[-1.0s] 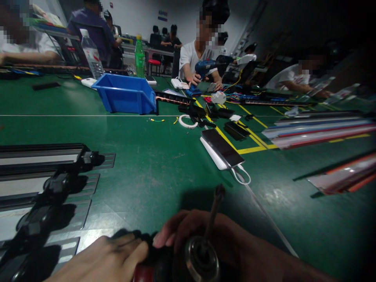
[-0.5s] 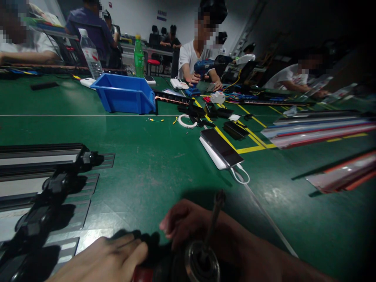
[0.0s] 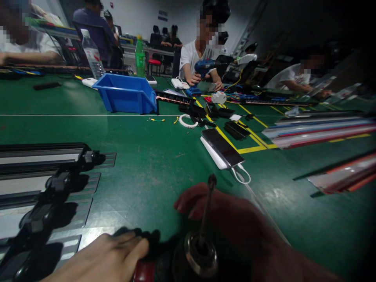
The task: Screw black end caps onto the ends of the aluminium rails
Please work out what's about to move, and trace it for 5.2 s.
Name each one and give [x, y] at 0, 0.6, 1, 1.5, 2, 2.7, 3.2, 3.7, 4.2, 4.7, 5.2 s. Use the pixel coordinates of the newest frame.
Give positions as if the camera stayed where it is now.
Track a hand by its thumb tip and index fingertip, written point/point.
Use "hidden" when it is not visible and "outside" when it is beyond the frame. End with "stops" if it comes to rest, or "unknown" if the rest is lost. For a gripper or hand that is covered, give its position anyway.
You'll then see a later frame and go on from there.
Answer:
black and red cordless drill with bit: [182, 264] [181, 266] [182, 263] [184, 265] [186, 259] [182, 257] [183, 264] [177, 255] [182, 272] [176, 270] [169, 262]
left hand: [135, 273]/[146, 263] [131, 278]/[145, 261] [130, 280]/[146, 257] outside/[146, 261] outside/[147, 259] outside/[147, 259] [129, 278]/[146, 257] [135, 272]/[158, 244] outside/[148, 265] outside/[141, 273] [133, 266]/[142, 243]
right hand: outside/[190, 219] [206, 255]/[197, 246] outside/[178, 232] [234, 244]/[196, 181] [232, 235]/[188, 185] [222, 264]/[181, 198] outside/[170, 241] outside/[137, 272] outside/[154, 277] outside outside

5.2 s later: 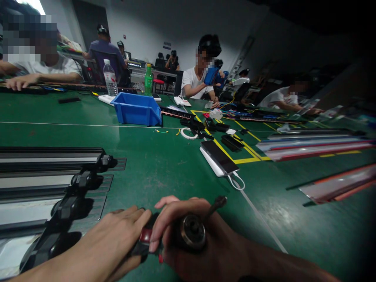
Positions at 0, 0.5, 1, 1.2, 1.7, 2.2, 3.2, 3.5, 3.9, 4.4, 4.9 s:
black and red cordless drill with bit: [177, 237] [178, 234] [175, 227] [174, 231] [173, 228] [176, 230] [180, 237] [182, 244] [177, 239] stops
left hand: [145, 248]/[151, 233] [146, 240]/[151, 221] [146, 241]/[150, 224] [145, 244]/[148, 229] [148, 240]/[151, 226] [146, 242]/[152, 229] [141, 255]/[147, 245] [146, 247]/[153, 241] [144, 249]/[156, 229] [148, 251]/[157, 230] [146, 250]/[155, 232]
right hand: [163, 267]/[155, 251] [160, 240]/[169, 233] [157, 250]/[163, 211] [157, 259]/[160, 216] outside/[170, 197] [155, 275]/[174, 245] outside/[177, 256] [195, 273]/[151, 255] [221, 263]/[195, 240] outside/[167, 234] [201, 279]/[172, 223]

